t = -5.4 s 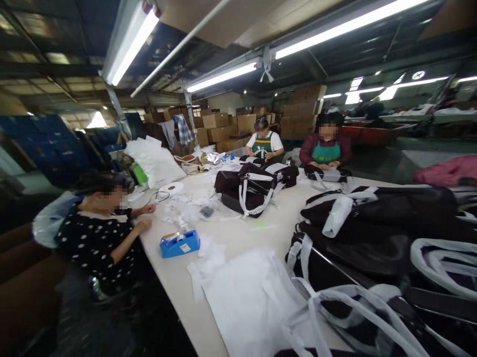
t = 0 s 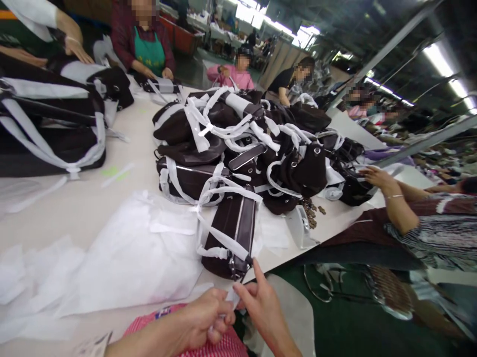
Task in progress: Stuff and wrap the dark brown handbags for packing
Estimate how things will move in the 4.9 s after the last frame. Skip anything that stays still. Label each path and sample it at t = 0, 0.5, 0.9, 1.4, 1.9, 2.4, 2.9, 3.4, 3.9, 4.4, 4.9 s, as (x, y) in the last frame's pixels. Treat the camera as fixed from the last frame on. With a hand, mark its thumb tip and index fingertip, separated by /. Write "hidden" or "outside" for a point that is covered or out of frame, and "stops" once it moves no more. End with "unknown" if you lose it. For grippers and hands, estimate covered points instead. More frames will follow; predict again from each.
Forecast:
small dark brown handbag with wrapped handles: (232, 231) (235, 240) (246, 240) (246, 231) (245, 228) (245, 227) (244, 225) stops
white wrapping paper strip: (232, 297) (213, 304) (219, 309) (224, 291) (221, 277) (221, 275) (221, 272) (221, 270) (225, 275) (226, 278) (225, 271)
left hand: (237, 314)/(233, 300) (216, 321)/(210, 312) (227, 320)/(217, 313) (223, 296)/(218, 293) (220, 293)/(220, 288) (222, 284)/(222, 280) (222, 276)/(220, 275) (220, 281)/(220, 282) (229, 277)/(231, 284) (231, 280)/(232, 288) (226, 275)/(230, 281)
right hand: (239, 282)/(252, 259) (234, 289)/(214, 275) (234, 277)/(218, 271) (229, 273)/(221, 271) (228, 270)/(224, 275) (230, 275)/(225, 274) (230, 266)/(226, 270) (229, 266)/(229, 270) (232, 270)/(227, 273) (237, 272)/(231, 282) (228, 262)/(229, 270)

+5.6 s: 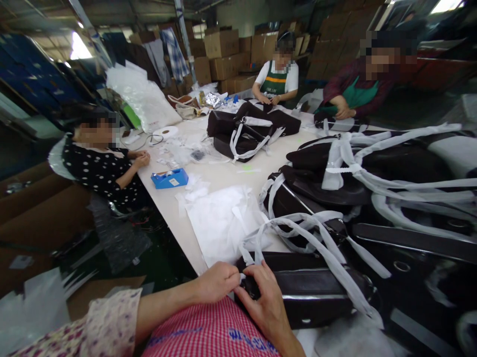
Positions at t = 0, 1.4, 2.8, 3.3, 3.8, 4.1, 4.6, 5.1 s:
small dark brown handbag with wrapped handles: (306, 289) (303, 287) hidden hidden (289, 293) (285, 282) (283, 275) (290, 276)
white wrapping paper strip: (241, 277) (236, 279) hidden hidden (234, 270) (233, 276) (239, 277) (242, 278)
small piece of clear tape: hidden hidden hidden outside outside (240, 281) (245, 282) (249, 282)

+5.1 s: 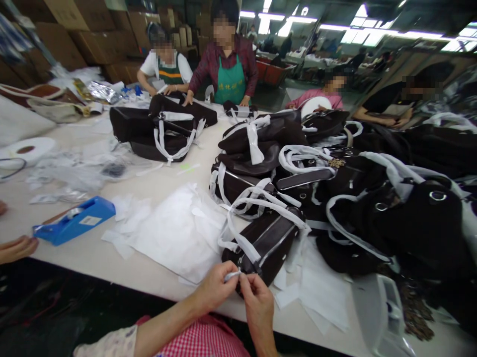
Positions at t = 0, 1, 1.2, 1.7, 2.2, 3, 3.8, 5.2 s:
small dark brown handbag with wrapped handles: (264, 245) (266, 251) (266, 252) (263, 260) (244, 264) (247, 258) (255, 261) (251, 253)
left hand: (237, 280)/(237, 283) (227, 277)/(227, 279) (223, 272)/(224, 275) (224, 274)/(228, 270) unknown
right hand: (242, 275)/(240, 286) (230, 279)/(229, 290) (223, 278)/(223, 284) (196, 302)/(198, 307) (214, 252)/(213, 260) (213, 285)/(211, 284) (217, 266)/(223, 267) (214, 252)/(204, 261)

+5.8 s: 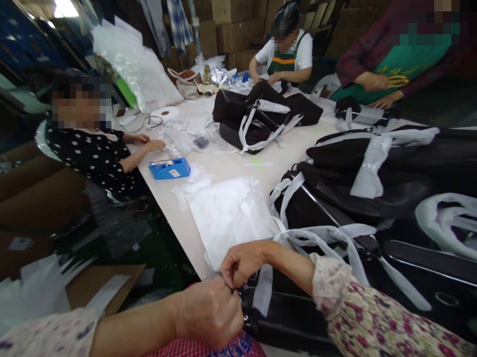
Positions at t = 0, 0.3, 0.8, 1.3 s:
left hand: (240, 315)/(230, 316) (240, 315)/(229, 318) (239, 312)/(230, 316) (229, 288)/(227, 290)
right hand: (237, 288)/(232, 289) (240, 273)/(225, 278) (236, 286)/(236, 284) (237, 290)/(239, 301)

